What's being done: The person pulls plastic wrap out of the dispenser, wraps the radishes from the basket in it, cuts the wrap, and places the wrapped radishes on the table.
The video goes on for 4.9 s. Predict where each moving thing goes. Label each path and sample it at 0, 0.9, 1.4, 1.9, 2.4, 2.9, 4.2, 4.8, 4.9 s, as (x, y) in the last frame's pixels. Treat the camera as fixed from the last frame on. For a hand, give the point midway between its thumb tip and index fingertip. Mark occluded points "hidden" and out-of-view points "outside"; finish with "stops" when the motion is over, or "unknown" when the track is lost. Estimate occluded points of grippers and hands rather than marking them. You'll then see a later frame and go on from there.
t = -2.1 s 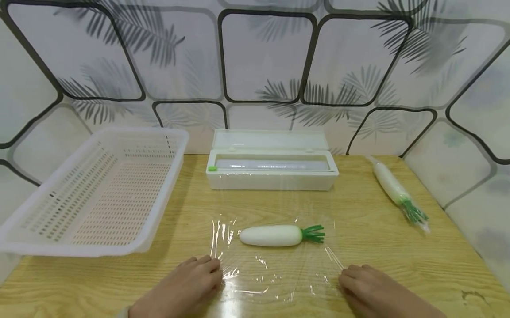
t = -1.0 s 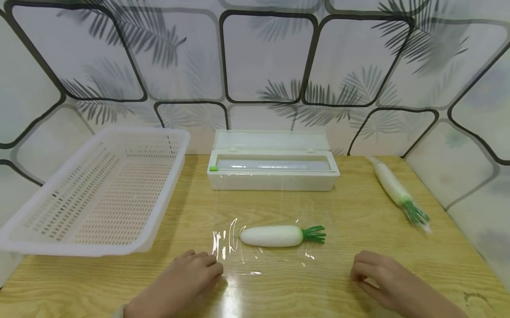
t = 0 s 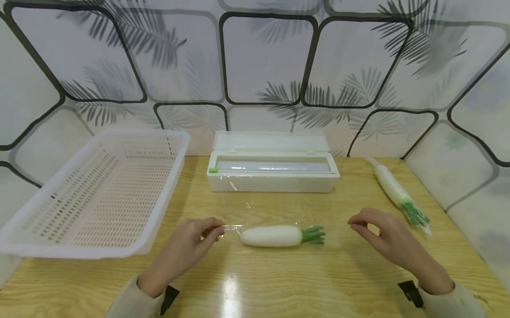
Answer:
white radish with green leaves: (280, 236) (280, 236) (280, 236) (280, 236) (280, 236) (281, 234) (280, 218) stops
clear plastic wrap sheet: (279, 224) (278, 224) (279, 226) (279, 226) (278, 226) (278, 227) (276, 213) stops
left hand: (225, 230) (225, 213) (223, 224) (226, 233) (225, 228) (241, 235) (249, 217) (247, 225) (247, 222)
right hand: (347, 226) (334, 213) (331, 225) (332, 232) (330, 228) (313, 236) (310, 216) stops

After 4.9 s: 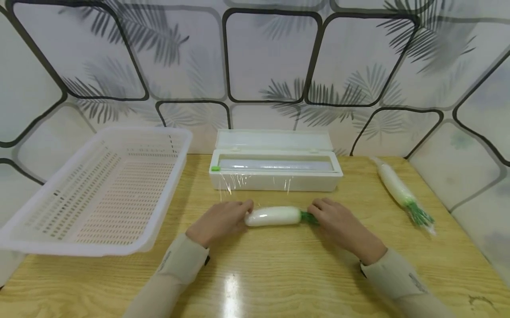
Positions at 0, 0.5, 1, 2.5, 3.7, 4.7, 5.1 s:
white radish with green leaves: (282, 216) (281, 206) (280, 200) (279, 194) stops
clear plastic wrap sheet: (279, 211) (278, 202) (278, 197) (275, 192) stops
left hand: (249, 221) (250, 207) (250, 200) (224, 171) (220, 168) stops
right hand: (312, 216) (312, 207) (310, 199) (291, 188) (216, 169) (220, 174) (222, 173)

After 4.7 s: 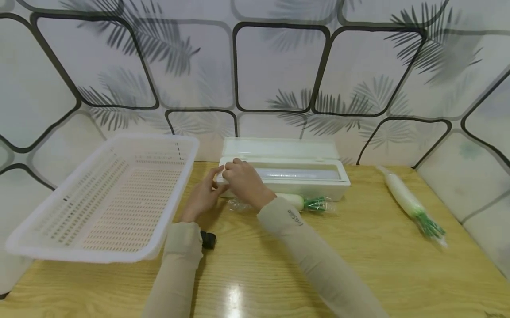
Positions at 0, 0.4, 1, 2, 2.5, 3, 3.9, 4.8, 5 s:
right hand: (226, 181) (229, 180) (272, 178) (339, 181) (330, 181) stops

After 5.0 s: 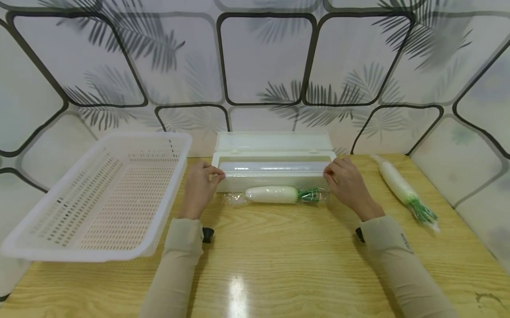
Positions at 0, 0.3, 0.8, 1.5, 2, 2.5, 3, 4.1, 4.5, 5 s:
white radish with green leaves: (280, 194) (281, 197) (282, 206) stops
clear plastic wrap sheet: (276, 189) (276, 192) (277, 198) (276, 199) (279, 199) (278, 199) (279, 201) (279, 206) stops
left hand: (224, 176) (224, 174) (226, 178) (226, 184) (222, 181) (223, 182) (225, 195) (222, 225) (226, 223) (236, 203)
right hand: (324, 174) (322, 173) (298, 173) (294, 184) (324, 183) (331, 185) (335, 189) (328, 212) (325, 210) (319, 200)

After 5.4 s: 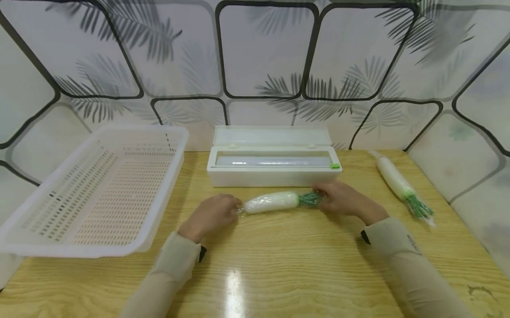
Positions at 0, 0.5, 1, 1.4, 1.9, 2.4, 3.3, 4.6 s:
white radish with green leaves: (280, 201) (281, 201) (282, 205) (281, 204) (282, 203) (280, 201) (303, 202) hidden
clear plastic wrap sheet: (278, 201) (279, 201) (281, 205) (280, 204) (281, 203) (278, 201) (301, 202) hidden
left hand: (239, 210) (240, 207) (242, 207) (242, 207) (241, 204) (240, 204) (251, 198) unknown
right hand: (317, 200) (318, 194) (321, 196) (319, 197) (320, 198) (303, 199) (311, 202) unknown

